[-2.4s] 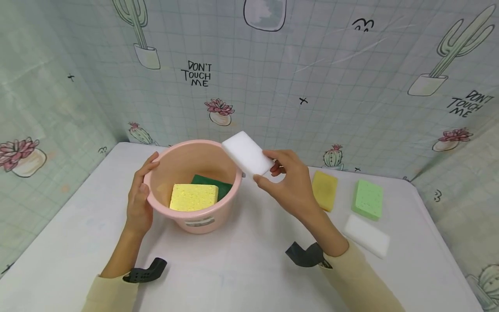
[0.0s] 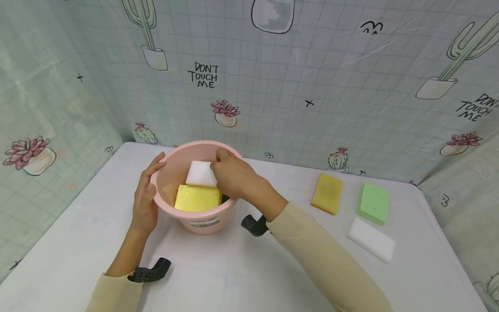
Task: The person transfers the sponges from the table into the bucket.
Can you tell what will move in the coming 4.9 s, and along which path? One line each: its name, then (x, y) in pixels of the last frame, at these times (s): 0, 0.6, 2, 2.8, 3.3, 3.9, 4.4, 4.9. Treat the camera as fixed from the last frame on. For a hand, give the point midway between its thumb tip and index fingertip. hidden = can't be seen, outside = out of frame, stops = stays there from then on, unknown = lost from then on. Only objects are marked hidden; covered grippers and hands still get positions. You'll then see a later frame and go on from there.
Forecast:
white rectangular sponge: (203, 174) (199, 180) (197, 200) stops
right hand: (214, 175) (208, 182) (221, 170) (317, 191) (364, 224) (377, 247) (382, 253) (386, 252)

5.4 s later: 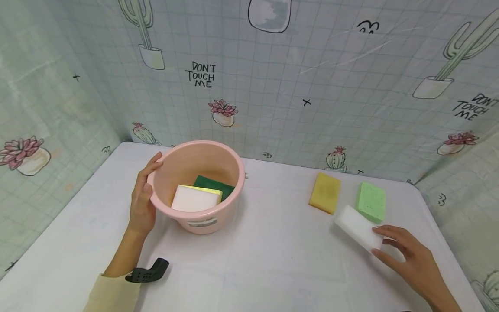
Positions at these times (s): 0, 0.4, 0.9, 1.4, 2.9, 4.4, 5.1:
white rectangular sponge: (359, 229) (341, 215) (321, 197) (298, 181) (213, 165) (205, 175) (205, 178)
right hand: (374, 242) (357, 228) (336, 212) (313, 196) (224, 172) (211, 177) (220, 181)

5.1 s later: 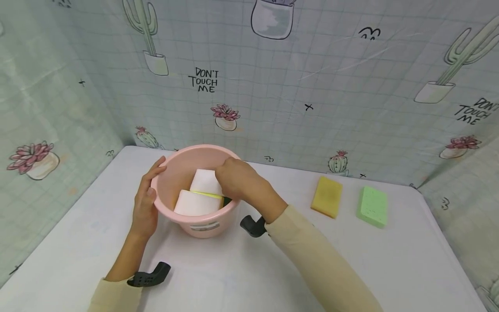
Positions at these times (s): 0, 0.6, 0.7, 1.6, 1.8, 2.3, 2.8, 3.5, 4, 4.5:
right hand: (222, 184) (215, 186) (216, 190) (219, 193) (219, 194) (213, 192) (212, 182) (279, 175) (311, 186) (327, 195)

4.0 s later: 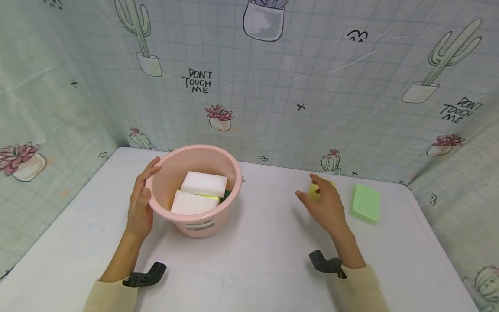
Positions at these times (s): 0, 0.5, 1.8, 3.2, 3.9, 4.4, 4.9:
mustard yellow sponge: (317, 192) (321, 193) (320, 192) (266, 166) (201, 172) (192, 184) (186, 192)
right hand: (303, 184) (320, 193) (321, 202) (276, 180) (216, 181) (203, 188) (197, 194)

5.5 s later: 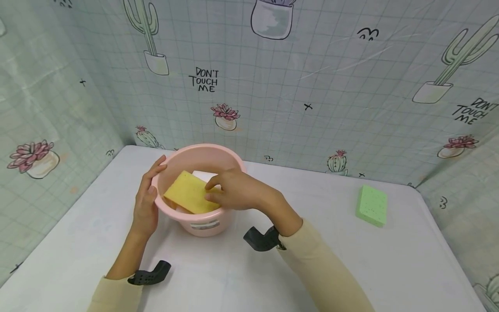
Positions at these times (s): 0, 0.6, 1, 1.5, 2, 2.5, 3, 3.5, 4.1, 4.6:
light green sponge: (372, 205) (372, 205) (372, 205) (372, 205) (372, 205) (374, 202) (374, 203) (373, 201) (363, 197) (341, 182)
right hand: (204, 195) (230, 175) (267, 177) (314, 184) (356, 197) (370, 206) (369, 209) (367, 209) (363, 205) (343, 193)

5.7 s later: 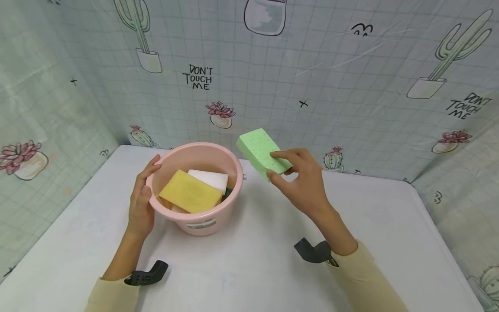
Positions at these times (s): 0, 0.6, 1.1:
light green sponge: (264, 154) (209, 164) (201, 169)
right hand: (269, 165) (217, 173) (207, 178)

